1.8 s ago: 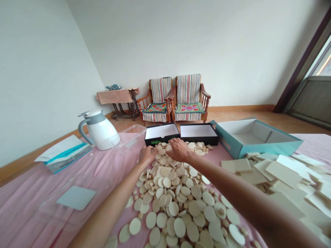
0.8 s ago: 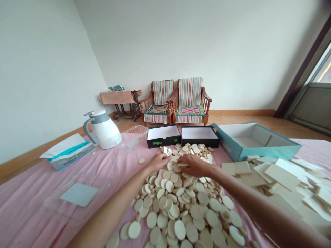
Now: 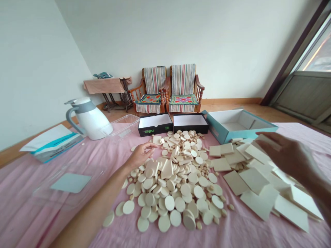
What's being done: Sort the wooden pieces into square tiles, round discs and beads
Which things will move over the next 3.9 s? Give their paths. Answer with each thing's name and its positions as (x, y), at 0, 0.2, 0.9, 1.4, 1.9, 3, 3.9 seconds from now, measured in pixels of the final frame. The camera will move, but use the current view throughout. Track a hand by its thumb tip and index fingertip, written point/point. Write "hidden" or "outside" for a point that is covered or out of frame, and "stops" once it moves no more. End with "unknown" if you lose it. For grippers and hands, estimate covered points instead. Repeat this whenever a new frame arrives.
square wooden tile: hidden hidden hidden hidden (197, 164) (249, 150) hidden
left hand: (156, 149)/(158, 148) (158, 159)/(159, 153) (159, 170)/(161, 154) (159, 169)/(159, 154) (152, 171)/(154, 159) (150, 172)/(152, 152) (139, 159)/(140, 150)
right hand: (259, 141)/(256, 138) (256, 134)/(255, 131) (176, 158)/(173, 158) (258, 145)/(255, 139) (197, 164)/(192, 164) (246, 150)/(245, 141) (194, 149)/(192, 140)

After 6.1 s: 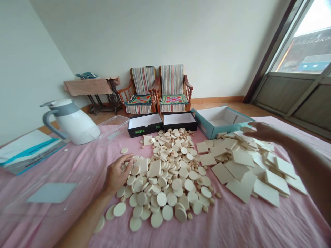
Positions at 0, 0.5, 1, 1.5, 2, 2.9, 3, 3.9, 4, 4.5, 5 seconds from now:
square wooden tile: (155, 168) (155, 168) (155, 159) (157, 164) (249, 138) hidden hidden hidden hidden hidden hidden
square wooden tile: (141, 165) (140, 167) (141, 166) (156, 165) (249, 140) hidden hidden hidden hidden hidden hidden
left hand: (132, 161)/(133, 156) (139, 173)/(141, 161) (138, 173)/(140, 154) (144, 172)/(143, 158) (135, 163)/(138, 159) (127, 159)/(129, 158) (127, 159)/(129, 158) (130, 160)/(133, 159) (130, 160)/(133, 159) (129, 159)/(131, 159) (126, 157)/(127, 155)

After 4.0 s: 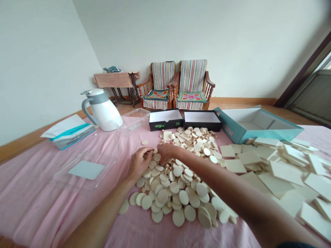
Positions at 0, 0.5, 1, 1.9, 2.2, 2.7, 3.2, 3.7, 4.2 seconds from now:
square wooden tile: (167, 136) (167, 136) (167, 136) (167, 132) (199, 138) (230, 149) stops
square wooden tile: (157, 157) (162, 152) hidden hidden hidden hidden hidden hidden hidden
left hand: (153, 152)/(154, 151) (152, 150)/(153, 150) (150, 148)/(150, 147) (169, 137)/(169, 130) (201, 144)/(200, 133) (193, 134)/(191, 128) (184, 138)/(183, 125) (211, 136)/(212, 132) (186, 136)/(184, 132)
right hand: (163, 165)/(158, 153) (171, 149)/(167, 148) unknown

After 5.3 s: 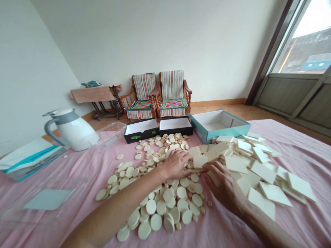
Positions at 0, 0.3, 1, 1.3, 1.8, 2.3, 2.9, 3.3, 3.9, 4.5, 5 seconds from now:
pile of wooden discs and beads: (157, 186) (156, 186) (149, 186) (145, 191) (149, 189) (147, 184) (147, 184) (147, 184) (150, 183) (152, 184) (152, 177)
square wooden tile: (194, 152) (194, 152) (194, 152) (194, 152) (194, 152) (194, 152) (192, 149) (262, 140) hidden hidden hidden
square wooden tile: (200, 161) (200, 161) (195, 166) (195, 167) (205, 157) (227, 140) hidden hidden hidden hidden hidden
left hand: (192, 172)/(191, 161) (168, 161)/(171, 161) (165, 216)/(170, 203) outside/(199, 227) (212, 228)/(218, 215) (206, 221)/(211, 207) (205, 217)/(207, 203) (205, 218)/(208, 202) (197, 208)/(201, 202) (151, 180)/(155, 169) (142, 220)/(145, 185)
right hand: (208, 174)/(203, 170) (204, 171)/(197, 162) (201, 174)/(196, 161) (200, 175)/(195, 162) (204, 164)/(202, 151) (227, 142)/(231, 130) (194, 157)/(193, 147) (253, 145)/(260, 136) (247, 152)/(243, 146) (201, 222)/(190, 185) (153, 227)/(144, 185)

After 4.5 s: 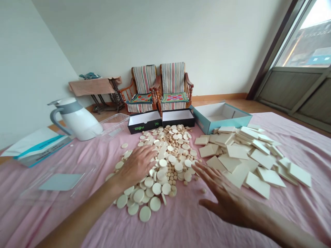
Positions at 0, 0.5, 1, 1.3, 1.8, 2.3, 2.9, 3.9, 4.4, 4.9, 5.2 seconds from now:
square wooden tile: hidden hidden hidden hidden hidden hidden hidden (163, 139) (193, 135) (231, 130) (222, 130)
left hand: (156, 165)/(159, 155) (149, 198)/(151, 169) (149, 150)/(149, 142) (137, 155)/(137, 147) (140, 162)/(135, 149) (139, 157)/(136, 149) (141, 160)/(138, 149) stops
right hand: (203, 198)/(194, 168) (160, 203)/(150, 168) (172, 149)/(171, 138) (175, 139)/(181, 133) (158, 148)/(164, 137) (161, 141)/(160, 138) (172, 147)/(169, 140) (172, 140)/(170, 143) (169, 139)/(167, 141) (237, 125)/(234, 125) (225, 121)/(223, 119)

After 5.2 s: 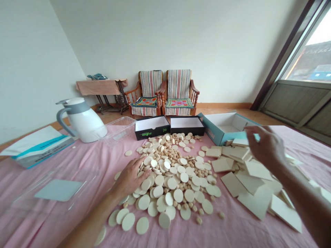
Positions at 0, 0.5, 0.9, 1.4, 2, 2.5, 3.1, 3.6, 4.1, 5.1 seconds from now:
left hand: (149, 170)/(147, 157) (148, 171)/(147, 157) (149, 171)/(147, 158) (150, 171)/(147, 158) (149, 171)/(147, 158) (148, 171)/(147, 157) (148, 170)/(148, 159) (148, 169)/(149, 158) (148, 169)/(148, 158) (156, 143)/(155, 141)
right hand: (245, 133)/(241, 131) (175, 140)/(177, 135) (179, 139)/(174, 137) (166, 140)/(165, 139) (179, 139)/(175, 139) (177, 149)/(167, 148) (186, 142)/(188, 139) (178, 145)/(171, 145) (180, 147)/(173, 146) (157, 145)/(157, 141)

